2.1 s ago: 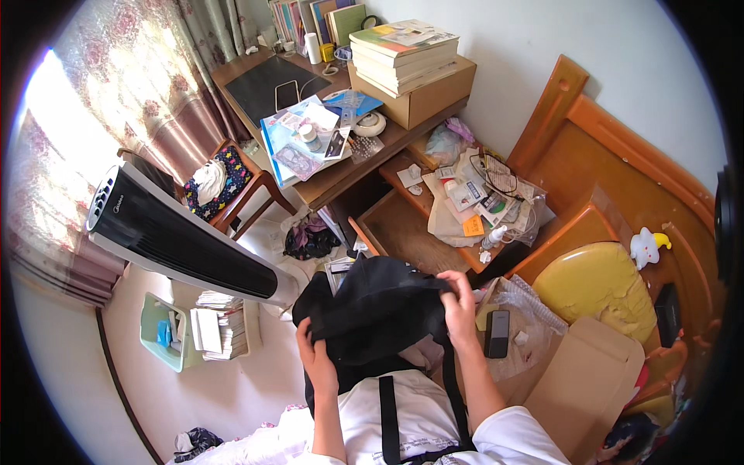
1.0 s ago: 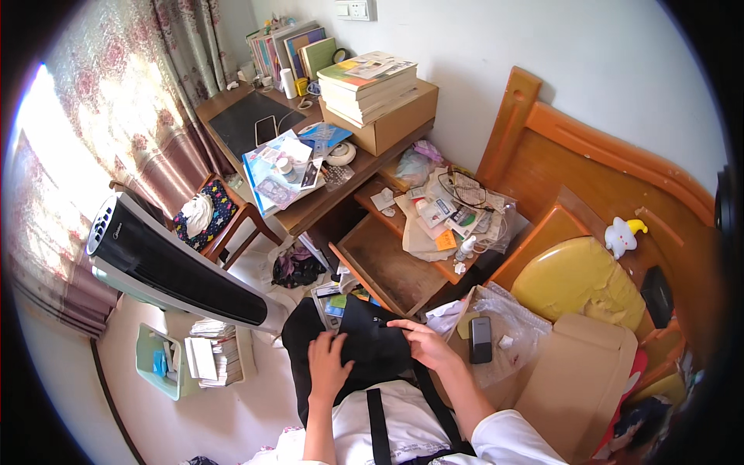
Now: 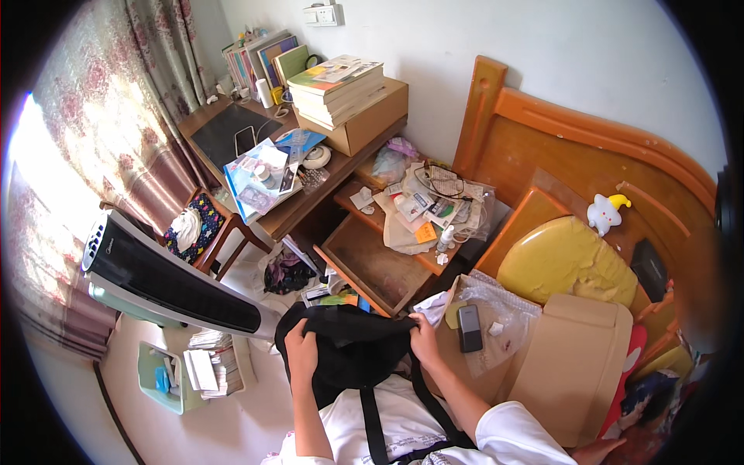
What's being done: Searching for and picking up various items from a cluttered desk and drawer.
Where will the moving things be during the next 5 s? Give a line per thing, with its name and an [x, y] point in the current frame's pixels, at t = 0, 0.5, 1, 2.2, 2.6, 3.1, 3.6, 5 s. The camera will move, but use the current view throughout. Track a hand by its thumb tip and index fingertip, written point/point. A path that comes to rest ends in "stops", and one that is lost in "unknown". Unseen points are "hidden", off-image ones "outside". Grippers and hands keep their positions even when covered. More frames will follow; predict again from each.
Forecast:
left hand: [311, 329]/[314, 321] [306, 329]/[310, 325] [318, 323]/[319, 319] [341, 321]/[346, 331] [346, 325]/[356, 327] [354, 323]/[359, 343] [346, 328]/[350, 345] [353, 336]/[363, 344]
right hand: [409, 326]/[408, 317] [423, 329]/[413, 329] [415, 346]/[414, 329] [395, 325]/[397, 316] [394, 331]/[395, 327] [377, 280]/[379, 278] [330, 283]/[324, 279] [385, 339]/[382, 332]

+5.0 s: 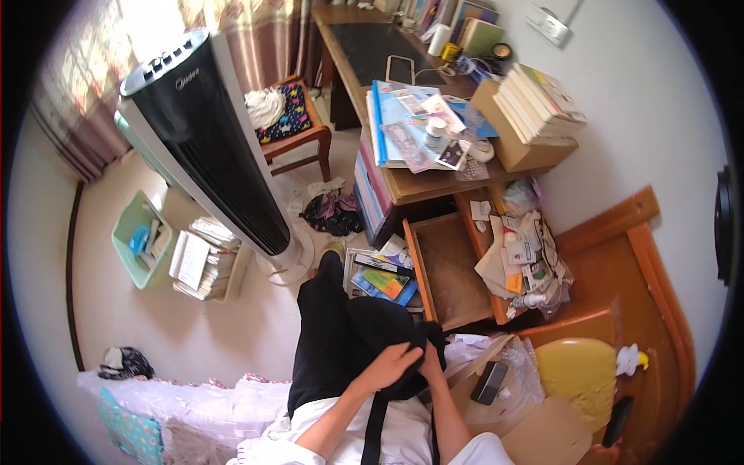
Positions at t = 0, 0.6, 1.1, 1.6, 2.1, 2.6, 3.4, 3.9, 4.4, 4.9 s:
black tote bag: [393, 346] [381, 350] [397, 352] [422, 369] [408, 364] [408, 372] [391, 363] stops
small white-grey cloth: hidden hidden hidden [423, 367] [409, 356] [406, 357] hidden hidden hidden hidden
small white spray bottle: [527, 301] [527, 301] [527, 301] [527, 301] [527, 301] [527, 301] [524, 299] [540, 304] [518, 335] [508, 360]
left hand: [422, 350]/[419, 358] [412, 361]/[417, 364] [377, 338]/[384, 334] [414, 370]/[415, 342] [388, 360]/[390, 340] [375, 354]/[372, 343] [337, 339]/[348, 338] stops
right hand: [415, 349]/[414, 339] [400, 323]/[394, 320] [405, 341]/[405, 330] [427, 401]/[447, 381] [445, 365]/[449, 362] [447, 373]/[454, 361] [514, 302]/[529, 302] [545, 306]/[541, 297] [527, 333]/[511, 312] [515, 353]/[501, 334]

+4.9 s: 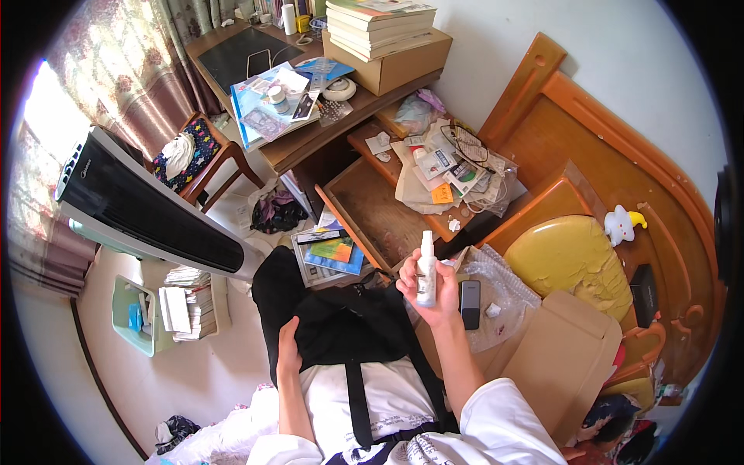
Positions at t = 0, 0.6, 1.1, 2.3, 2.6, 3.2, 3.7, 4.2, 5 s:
black tote bag: [352, 325] [353, 327] [352, 333] [349, 338] [348, 338] [319, 366] [307, 392] [311, 381] [329, 358]
small white spray bottle: [427, 271] [426, 306] [355, 335] [344, 332] [346, 331] [359, 334] [395, 371] [357, 351] [338, 345]
right hand: [442, 262]/[416, 247] [423, 303]/[420, 272] [360, 346]/[354, 319] [346, 338]/[345, 318] [349, 339]/[347, 317] [383, 352]/[404, 300] [425, 400]/[457, 325] [404, 367]/[422, 313] [343, 353]/[345, 334]

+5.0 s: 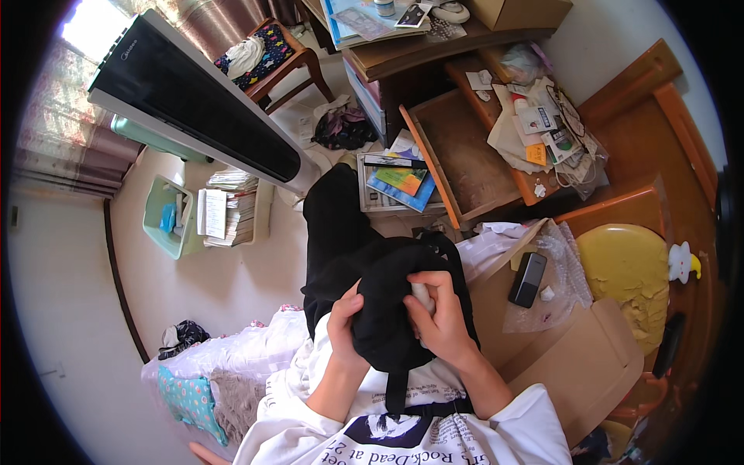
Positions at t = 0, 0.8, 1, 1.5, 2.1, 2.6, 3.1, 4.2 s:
black tote bag: [389, 305] [387, 304] [387, 304] [387, 303] [385, 298] [383, 354] [392, 364] [404, 288]
small white spray bottle: [422, 298] [421, 300] [421, 299] [422, 300] [453, 278] [521, 366] [557, 412] [515, 281]
left hand: [348, 297]/[383, 273] [342, 300]/[374, 270] [344, 299]/[375, 271] [339, 297]/[369, 273] [326, 290]/[343, 272] [304, 353]/[312, 377] [289, 373]/[290, 388] [323, 257]/[343, 258]
right hand: [404, 301]/[412, 280] [397, 304]/[411, 278] [397, 302]/[413, 277] [397, 303]/[413, 277] [427, 280]/[450, 248] [499, 400]/[533, 349] [576, 446]/[584, 388] [534, 251]/[510, 235]

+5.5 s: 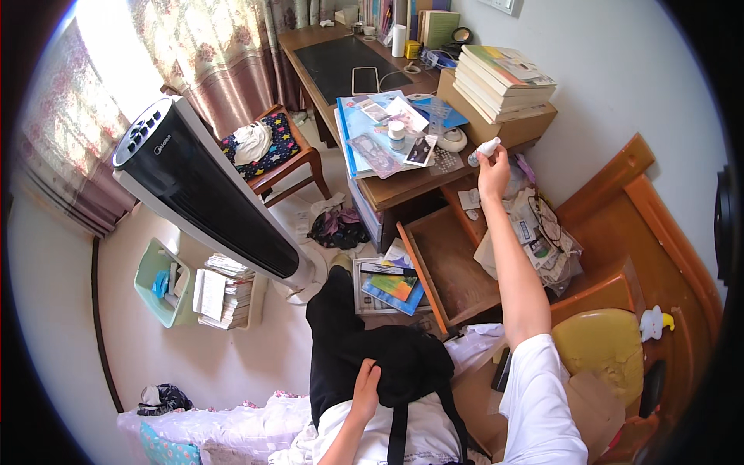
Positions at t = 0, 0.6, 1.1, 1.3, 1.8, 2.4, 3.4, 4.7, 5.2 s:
black tote bag: [401, 364] [403, 363] [400, 363] [397, 363] [410, 361] [398, 368] [410, 358] [380, 297] [387, 295]
left hand: [376, 367]/[382, 369] [378, 365]/[383, 366] [364, 359]/[372, 352] [356, 351]/[365, 344] [353, 329]/[367, 324] [341, 343]/[353, 339] [372, 357]/[356, 349] [350, 294]/[347, 284] [360, 297]/[357, 287]
right hand: [480, 153]/[490, 145] [482, 166]/[498, 158] [431, 356]/[432, 346] [437, 355]/[439, 349] [449, 367]/[450, 360] [448, 375]/[446, 373] [460, 345]/[458, 338] [467, 292]/[468, 286] [521, 246]/[520, 235]

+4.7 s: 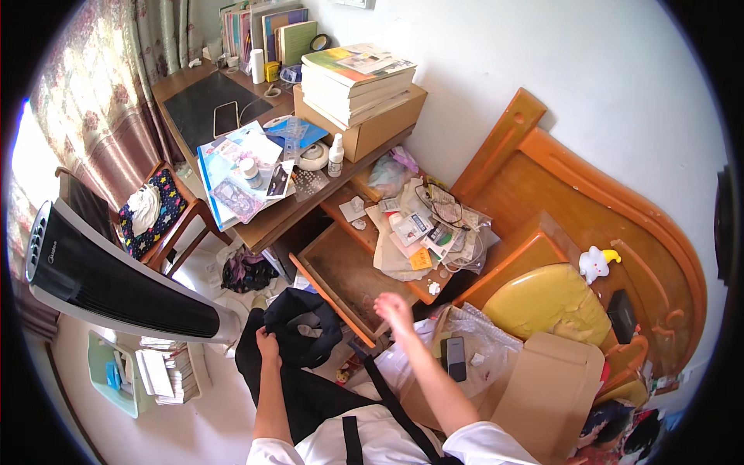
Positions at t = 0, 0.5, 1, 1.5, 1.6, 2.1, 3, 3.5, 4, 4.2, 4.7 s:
black tote bag: [302, 329] [306, 327] [312, 334] [315, 360] [315, 365] [338, 377] [327, 386] [323, 386] [329, 392] [331, 394] [320, 395]
white printed card packet: [412, 228] [409, 228] [403, 240] [344, 350] [337, 358] hidden hidden hidden hidden hidden hidden
small white charger plug: [478, 359] [478, 359] [478, 359] [478, 359] [478, 359] [478, 359] [477, 357] [487, 350] [340, 386] [340, 387] hidden
left hand: [272, 336]/[267, 327] [281, 337]/[275, 328] [291, 351]/[285, 338] [297, 390]/[285, 371] [300, 396]/[285, 377] [324, 414]/[305, 387] [292, 423]/[275, 398] [292, 420]/[274, 396] [312, 428]/[296, 403] [316, 434]/[301, 408] [287, 438]/[267, 412]
right hand: [380, 301]/[380, 294] [421, 239]/[417, 228] [404, 253]/[402, 249] [351, 352]/[355, 352] [353, 358]/[355, 354] [356, 381]/[353, 370] [476, 362]/[480, 352] [486, 354]/[488, 347] [348, 386]/[348, 379] [342, 390]/[340, 380] [394, 375]/[391, 367]

